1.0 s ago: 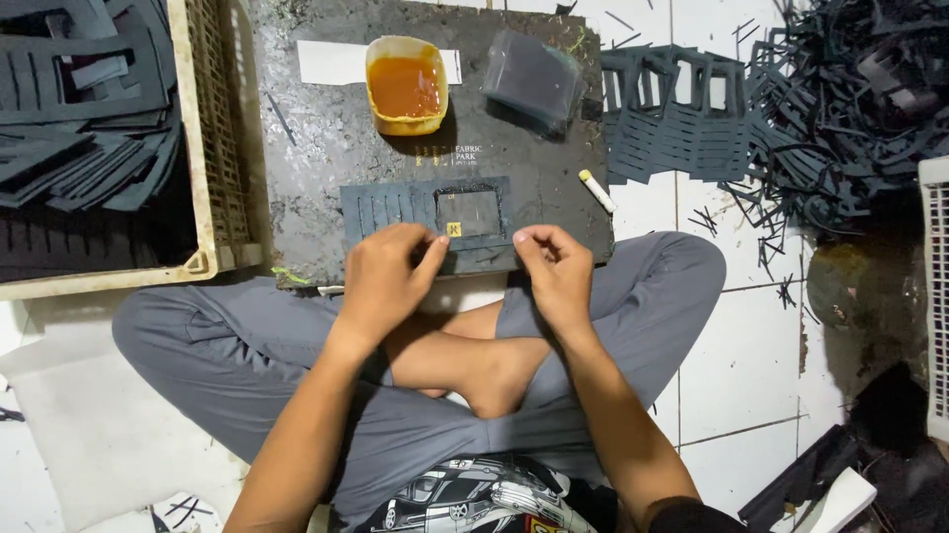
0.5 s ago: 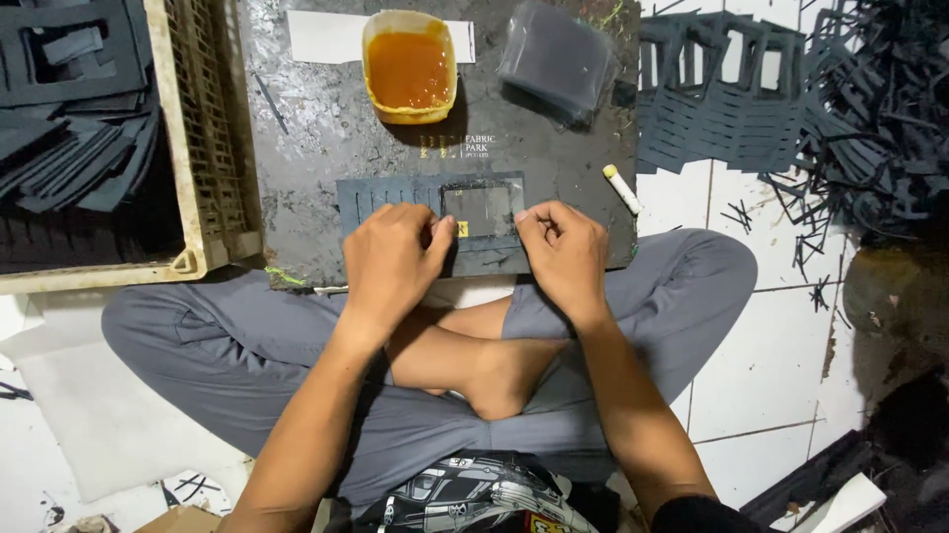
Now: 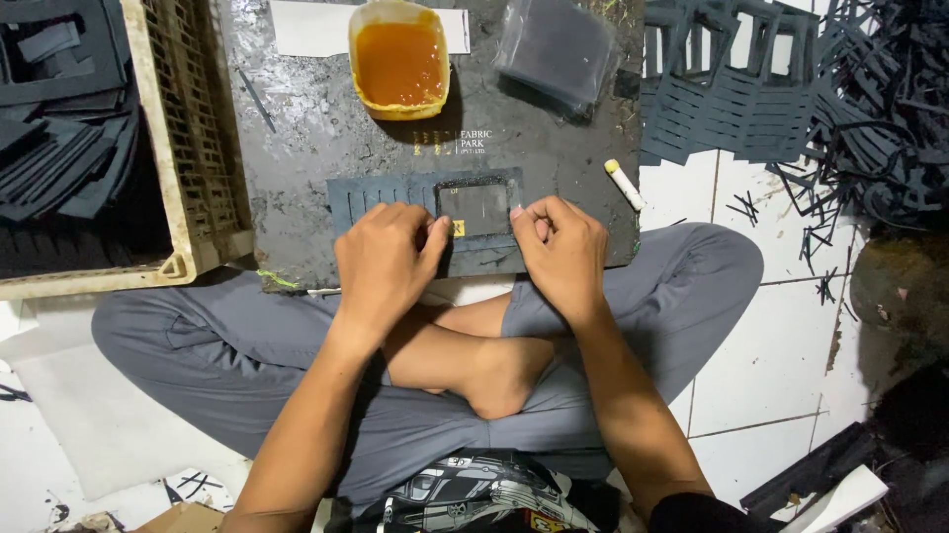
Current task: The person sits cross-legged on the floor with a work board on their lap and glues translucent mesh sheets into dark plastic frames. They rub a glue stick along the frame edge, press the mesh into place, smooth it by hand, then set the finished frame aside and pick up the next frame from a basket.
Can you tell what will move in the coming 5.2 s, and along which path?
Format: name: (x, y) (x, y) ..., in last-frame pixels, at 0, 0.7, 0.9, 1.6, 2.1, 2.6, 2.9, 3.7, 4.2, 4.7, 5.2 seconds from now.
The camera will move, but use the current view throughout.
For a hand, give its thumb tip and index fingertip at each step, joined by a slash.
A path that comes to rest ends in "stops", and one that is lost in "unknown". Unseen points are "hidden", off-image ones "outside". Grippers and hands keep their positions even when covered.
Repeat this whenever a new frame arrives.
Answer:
left hand: (442, 220)/(426, 236) (442, 221)/(424, 234) (443, 222)/(423, 235) (434, 224)/(427, 182) (435, 235)/(426, 167) (434, 240)/(414, 164) (432, 238)/(411, 163) (433, 240)/(408, 164) (433, 240)/(408, 162) (432, 239)/(421, 174) (432, 236)/(426, 180)
right hand: (519, 213)/(529, 230) (517, 213)/(528, 233) (515, 214)/(526, 232) (517, 219)/(522, 202) (512, 220)/(520, 196) (452, 240)/(432, 208) (447, 230)/(429, 194) (445, 211)/(427, 177) (453, 205)/(436, 166) (448, 218)/(431, 181) (491, 211)/(481, 169)

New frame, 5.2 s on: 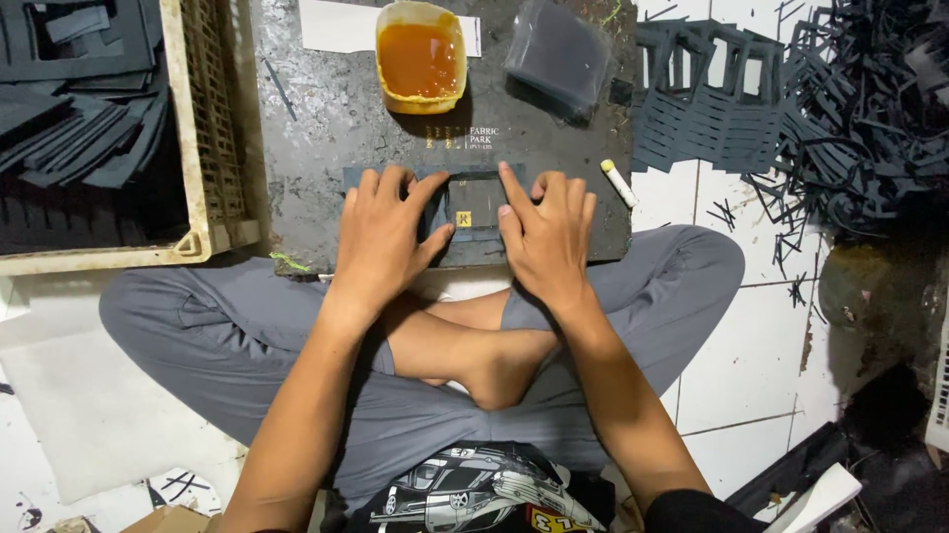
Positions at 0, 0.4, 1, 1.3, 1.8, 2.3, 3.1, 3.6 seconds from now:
left hand: (445, 231)/(444, 177) (446, 230)/(445, 178) (441, 228)/(443, 176) (442, 230)/(444, 175) (440, 228)/(442, 174) (439, 231)/(442, 175) (435, 227)/(437, 177) (443, 238)/(418, 178)
right hand: (502, 207)/(494, 168) (499, 211)/(488, 176) (463, 262)/(451, 223) (495, 258)/(483, 222) (512, 244)/(516, 196) (503, 229)/(513, 180) (498, 218)/(512, 168) (540, 250)/(565, 204)

